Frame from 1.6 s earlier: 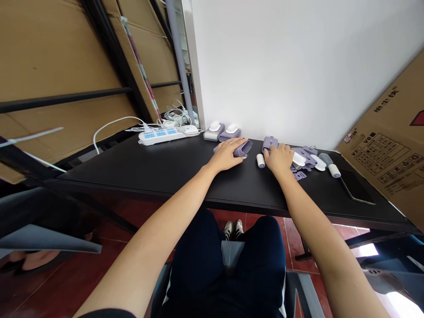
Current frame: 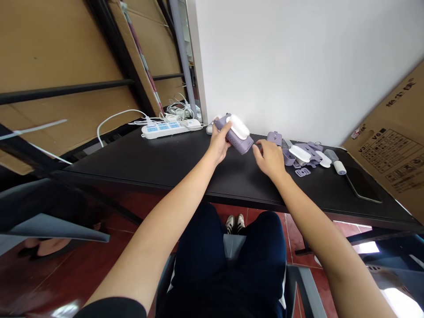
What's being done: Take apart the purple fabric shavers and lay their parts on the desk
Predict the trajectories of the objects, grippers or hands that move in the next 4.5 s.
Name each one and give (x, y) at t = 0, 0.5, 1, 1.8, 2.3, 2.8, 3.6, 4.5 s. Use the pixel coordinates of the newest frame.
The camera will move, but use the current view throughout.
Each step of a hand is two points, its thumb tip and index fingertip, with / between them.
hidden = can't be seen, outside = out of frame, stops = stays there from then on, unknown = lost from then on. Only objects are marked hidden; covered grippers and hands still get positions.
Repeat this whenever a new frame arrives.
purple fabric shaver body: (235, 136) (237, 139) (239, 140) (234, 144) (238, 145) (234, 144) (233, 142) (234, 140)
purple end cover: (246, 145) (248, 143) (251, 144) (241, 155) (244, 155) (242, 151) (241, 148) (242, 148)
white oval brush: (238, 126) (237, 130) (239, 129) (232, 136) (235, 138) (230, 136) stops
left hand: (232, 122)/(225, 115) (228, 126)/(228, 129) (230, 127)/(230, 128) (220, 123)/(225, 128) (224, 126)/(229, 131) (221, 128)/(226, 131) (217, 127)/(224, 129) (218, 124)/(225, 127)
right hand: (255, 147)/(256, 145) (243, 152)/(251, 144) (245, 150)/(256, 138) (241, 155)/(243, 145) (245, 154)/(247, 146) (240, 148)/(242, 142) (240, 146)/(244, 146) (241, 150)/(241, 151)

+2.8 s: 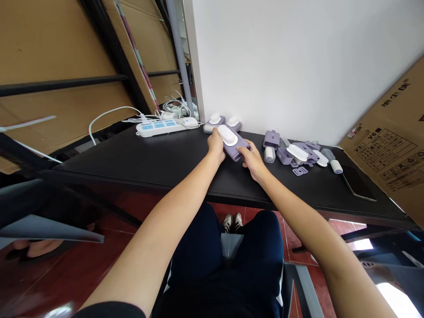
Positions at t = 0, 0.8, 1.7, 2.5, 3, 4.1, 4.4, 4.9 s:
purple fabric shaver body: (231, 143) (230, 141) (231, 139) (220, 136) (224, 138) (238, 147) (229, 139) (230, 140)
purple end cover: (239, 150) (239, 147) (240, 147) (246, 149) (258, 144) (273, 153) (277, 155) (277, 155)
purple slotted plate: hidden hidden hidden (227, 146) (230, 148) (235, 158) (234, 148) (236, 149)
white oval brush: (227, 134) (227, 133) (227, 131) (216, 130) (220, 130) (236, 139) (226, 132) (227, 133)
left hand: (218, 127)/(223, 129) (214, 125)/(221, 127) (216, 122)/(222, 125) (202, 126)/(209, 125) (203, 123)/(211, 125) (234, 129)/(236, 131) (222, 128)/(226, 129) (221, 129)/(225, 131)
right hand: (238, 147)/(240, 141) (238, 144)/(242, 145) (238, 148)/(238, 150) (244, 147)/(247, 144) (260, 138)/(264, 132) (256, 141)/(255, 138) (229, 157)/(241, 140) (230, 158)/(239, 141)

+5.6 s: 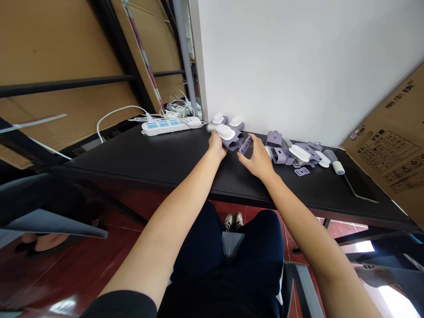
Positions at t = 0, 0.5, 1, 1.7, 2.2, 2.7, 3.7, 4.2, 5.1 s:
purple fabric shaver body: (229, 138) (222, 135) (236, 142) (244, 145) (250, 145) stops
purple slotted plate: (246, 145) (265, 133) (289, 130) (270, 135) (254, 152) (248, 153) (239, 158) (237, 153) hidden
white oval brush: (225, 131) (215, 129) (236, 135) (245, 138) (247, 138) stops
left hand: (219, 128)/(223, 128) (215, 130)/(219, 126) (225, 128)/(225, 130) (234, 133)/(234, 132) (255, 137)/(256, 147) (252, 134)/(247, 151) (252, 135)/(247, 149) (245, 133)/(244, 143) (255, 154)/(262, 156)
right hand: (240, 154)/(246, 135) (255, 138)/(264, 123) (297, 123)/(284, 127) (276, 133)/(265, 134) (247, 147)/(248, 150) (244, 150)/(243, 157) (241, 154)/(245, 158) (253, 148)/(254, 149) (273, 148)/(271, 145)

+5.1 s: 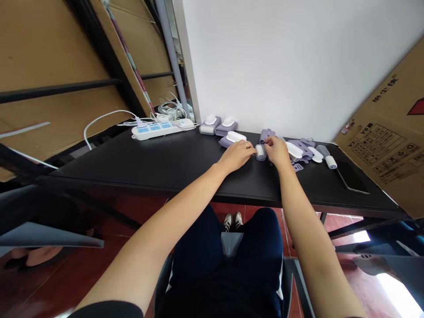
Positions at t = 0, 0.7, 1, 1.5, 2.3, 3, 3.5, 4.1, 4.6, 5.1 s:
purple fabric shaver body: (230, 141) (239, 143) (236, 144) (238, 140) (243, 142) (250, 139) (252, 140) (246, 142) (244, 143) (242, 141)
white oval brush: (236, 136) (235, 135) (236, 136) (240, 134) (249, 145) hidden hidden (245, 148) (243, 147) (241, 145)
left hand: (249, 153)/(256, 155) (243, 142)/(248, 141) (220, 134)/(221, 141) (231, 127)/(230, 134) (242, 127)/(246, 130) (239, 124)/(244, 127) (235, 123)/(243, 129) (249, 134)/(251, 133) (245, 136)/(248, 137) (245, 134)/(247, 135)
right hand: (267, 146)/(264, 143) (258, 146)/(254, 143) (244, 144)/(244, 136) (236, 141)/(244, 125) (251, 134)/(245, 140) (256, 132)/(251, 138) (257, 134)/(253, 136) (255, 132)/(253, 137) (250, 135)/(249, 138) (239, 152)/(241, 139)

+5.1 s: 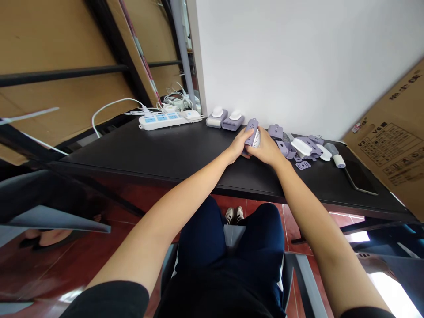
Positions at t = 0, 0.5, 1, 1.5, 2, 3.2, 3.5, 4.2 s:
purple fabric shaver body: (250, 135) (254, 135) (248, 127) (251, 126) hidden (259, 135) (258, 142) (263, 137)
white oval brush: (256, 138) (263, 140) (256, 133) (264, 132) (275, 131) (313, 137) stops
left hand: (254, 128)/(255, 129) (257, 131)/(257, 129) (251, 123)/(251, 122) (252, 123)/(248, 115) unknown
right hand: (247, 147)/(249, 133) (245, 148)/(254, 134) (246, 138)/(251, 127) (254, 130)/(255, 135) (259, 131)/(259, 134) (272, 135)/(275, 128) (258, 136)/(257, 131) (262, 140)/(261, 136)

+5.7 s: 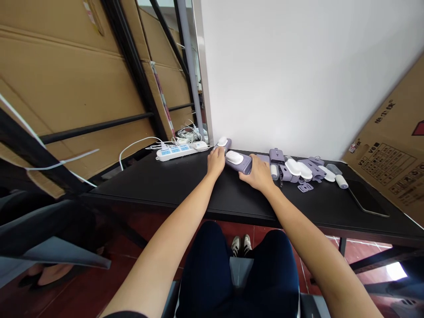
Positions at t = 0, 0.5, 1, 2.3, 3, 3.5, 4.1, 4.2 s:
purple fabric shaver with white brush: (238, 162) (247, 158) (253, 160) (278, 149) (257, 151) (245, 158) (248, 164) (247, 164)
left hand: (221, 149)/(226, 150) (233, 146)/(236, 149) (238, 149)/(240, 152) (259, 178)/(256, 173) (251, 155)/(252, 151) (248, 161)/(244, 148) (251, 168)/(251, 156) (251, 168)/(251, 155)
right hand: (241, 173)/(249, 156) (258, 161)/(261, 147) (262, 151)/(263, 153) (293, 146)/(289, 148) (272, 145)/(269, 148) (260, 153)/(259, 148) (254, 162)/(250, 156) (254, 162)/(250, 157)

